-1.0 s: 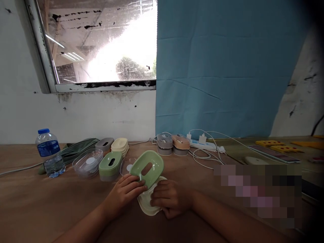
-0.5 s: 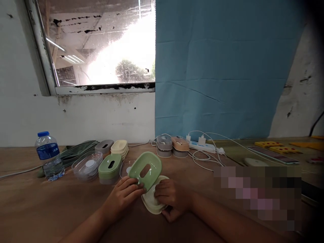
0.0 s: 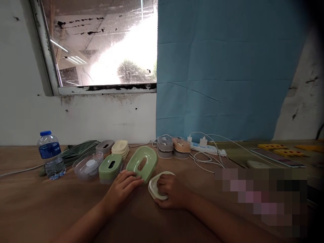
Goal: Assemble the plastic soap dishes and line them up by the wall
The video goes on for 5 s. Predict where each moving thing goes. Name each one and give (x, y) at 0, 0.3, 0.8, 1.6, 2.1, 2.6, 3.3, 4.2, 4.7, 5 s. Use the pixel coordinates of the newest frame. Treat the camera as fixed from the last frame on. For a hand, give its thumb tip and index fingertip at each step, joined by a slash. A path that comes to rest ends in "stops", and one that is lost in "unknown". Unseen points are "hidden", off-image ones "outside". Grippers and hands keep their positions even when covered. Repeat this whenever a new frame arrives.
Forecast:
green slotted soap dish tray: (142, 164) (141, 149) (121, 149) (111, 158) stops
cream soap dish base: (159, 186) (164, 183) (160, 179) (149, 167) (137, 145) (115, 144) (113, 144) (123, 144) stops
left hand: (138, 186)/(144, 181) (144, 164)/(145, 158) (123, 158)/(124, 150) (111, 172)/(116, 164) (112, 174)/(115, 165) (111, 174)/(115, 165) (111, 175)/(113, 165) stops
right hand: (157, 201)/(164, 197) (158, 197)/(157, 191) (162, 195)/(160, 192) (160, 176)/(155, 174) (143, 152)/(142, 150) (120, 147)/(121, 144) (128, 146)/(120, 145) (161, 163)/(157, 162) (157, 173)/(156, 172) (158, 173)/(156, 172)

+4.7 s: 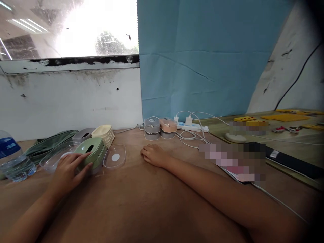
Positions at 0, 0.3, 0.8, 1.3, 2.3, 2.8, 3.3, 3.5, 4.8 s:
cream soap dish base: (102, 130) (102, 130) (106, 129) (110, 121) (135, 138) stops
clear soap dish lid with sticker: (152, 123) (152, 123) (152, 123) (152, 123) (152, 123) (152, 123) (148, 124) (148, 124) (142, 179)
grey slotted soap dish tray: (152, 128) (152, 128) (152, 128) (152, 128) (152, 128) (152, 128) (147, 128) (147, 128) (144, 185)
left hand: (90, 163)/(93, 153) (89, 164)/(91, 154) (105, 132)/(104, 130) (113, 128)/(111, 129) (132, 164)/(133, 156) (117, 166)/(121, 164) (116, 168)/(121, 159) (116, 169)/(120, 157) (125, 199)/(133, 179)
right hand: (144, 156)/(143, 155) (144, 156)/(142, 155) (144, 156)/(143, 155) (144, 156)/(143, 155) (146, 153)/(142, 144) (139, 147)/(136, 143) (145, 132)/(145, 120) (146, 132)/(148, 121) (163, 207)/(150, 183)

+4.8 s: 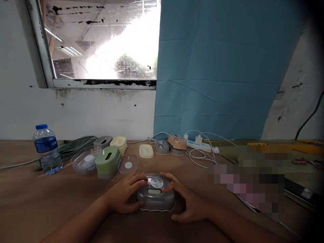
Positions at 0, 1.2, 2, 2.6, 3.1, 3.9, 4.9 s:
clear soap dish lid with sticker: (156, 188) (151, 172) (131, 163) stops
grey slotted soap dish tray: (156, 196) (161, 207) (160, 204) (159, 203) (159, 202) (158, 202) (164, 184)
cream soap dish base: (155, 192) (161, 205) (160, 203) (160, 202) (160, 201) (159, 201) (163, 206)
left hand: (142, 203)/(150, 186) (140, 189)/(143, 187) (129, 171)/(129, 172) (130, 174)/(132, 172) (131, 174)/(133, 172) (145, 226)/(157, 209) (152, 206)/(158, 193)
right hand: (175, 218)/(163, 193) (181, 226)/(169, 206) (178, 224)/(168, 204) (177, 222)/(168, 202) (176, 222)/(168, 202) (175, 223)/(164, 201) (179, 194)/(171, 178)

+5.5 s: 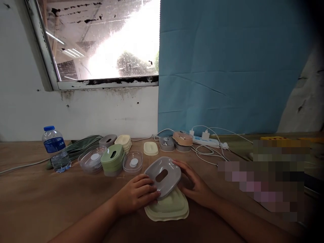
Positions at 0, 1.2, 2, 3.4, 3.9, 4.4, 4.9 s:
grey slotted soap dish tray: (162, 176) (164, 175) (142, 136) (141, 138) (139, 141) (142, 144) (137, 146)
left hand: (156, 201)/(161, 194) (153, 198)/(163, 193) (146, 143)/(145, 141) (147, 145)/(146, 142) (145, 148)/(144, 145) (143, 150)/(142, 147) (154, 153)/(154, 150)
right hand: (179, 183)/(174, 163) (180, 180)/(174, 166) (180, 177)/(178, 180) (181, 182)/(179, 185) stops

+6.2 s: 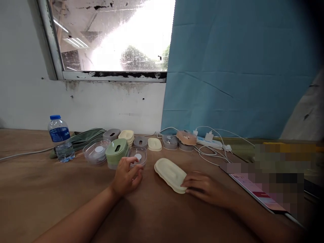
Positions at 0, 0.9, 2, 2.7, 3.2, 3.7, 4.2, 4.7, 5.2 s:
cream soap dish base: (171, 175) (153, 143) (156, 142) stops
clear soap dish lid with sticker: (170, 139) (170, 139) (168, 140) (177, 160) (169, 186) (171, 185) (183, 161) (175, 183) (142, 151)
grey slotted soap dish tray: (170, 143) (170, 143) (167, 143) (176, 166) (169, 191) (171, 192) (172, 196) stops
cream soap dish base: hidden hidden hidden (174, 174) (168, 190) (169, 190) (171, 193) stops
left hand: (138, 169)/(142, 168) (139, 171)/(142, 170) (139, 172)/(144, 170) (135, 170)/(146, 168) (145, 183)/(155, 170) (157, 205)/(160, 174) (150, 187)/(157, 181) (156, 197)/(167, 197) (136, 163)/(145, 159)
right hand: (187, 190)/(180, 188) (155, 146)/(152, 144) (168, 148)/(168, 139) (181, 176)/(178, 162) (185, 206)/(177, 196) (182, 202)/(172, 176) (189, 161)/(187, 162) (183, 173)/(180, 164) (187, 169)/(184, 169)

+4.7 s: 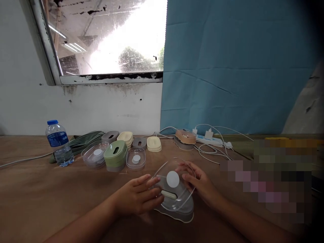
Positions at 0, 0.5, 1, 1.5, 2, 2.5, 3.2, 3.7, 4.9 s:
clear soap dish lid with sticker: (173, 184) (139, 152) (136, 157) stops
grey slotted soap dish tray: (171, 198) (171, 198) (171, 198) (169, 195) (169, 192) (166, 180) (166, 175) (169, 160) (160, 137)
cream soap dish base: (169, 195) (169, 195) (169, 195) (167, 193) (167, 205) (167, 202) (167, 202) (166, 199) (166, 199)
left hand: (154, 199)/(165, 199) (133, 165)/(143, 160) (133, 167)/(137, 163) (145, 200)/(157, 183) (156, 206)/(162, 195) (153, 187)/(156, 180) (145, 174)/(149, 164) (150, 187)/(157, 181) (152, 193)/(157, 194)
right hand: (181, 173)/(179, 164) (185, 169)/(183, 169) (183, 178)/(182, 179) (187, 224)/(168, 179) (185, 221)/(168, 177) (182, 201)/(175, 181) (191, 184)/(183, 174) (183, 166)/(182, 164) (157, 149)/(159, 143)

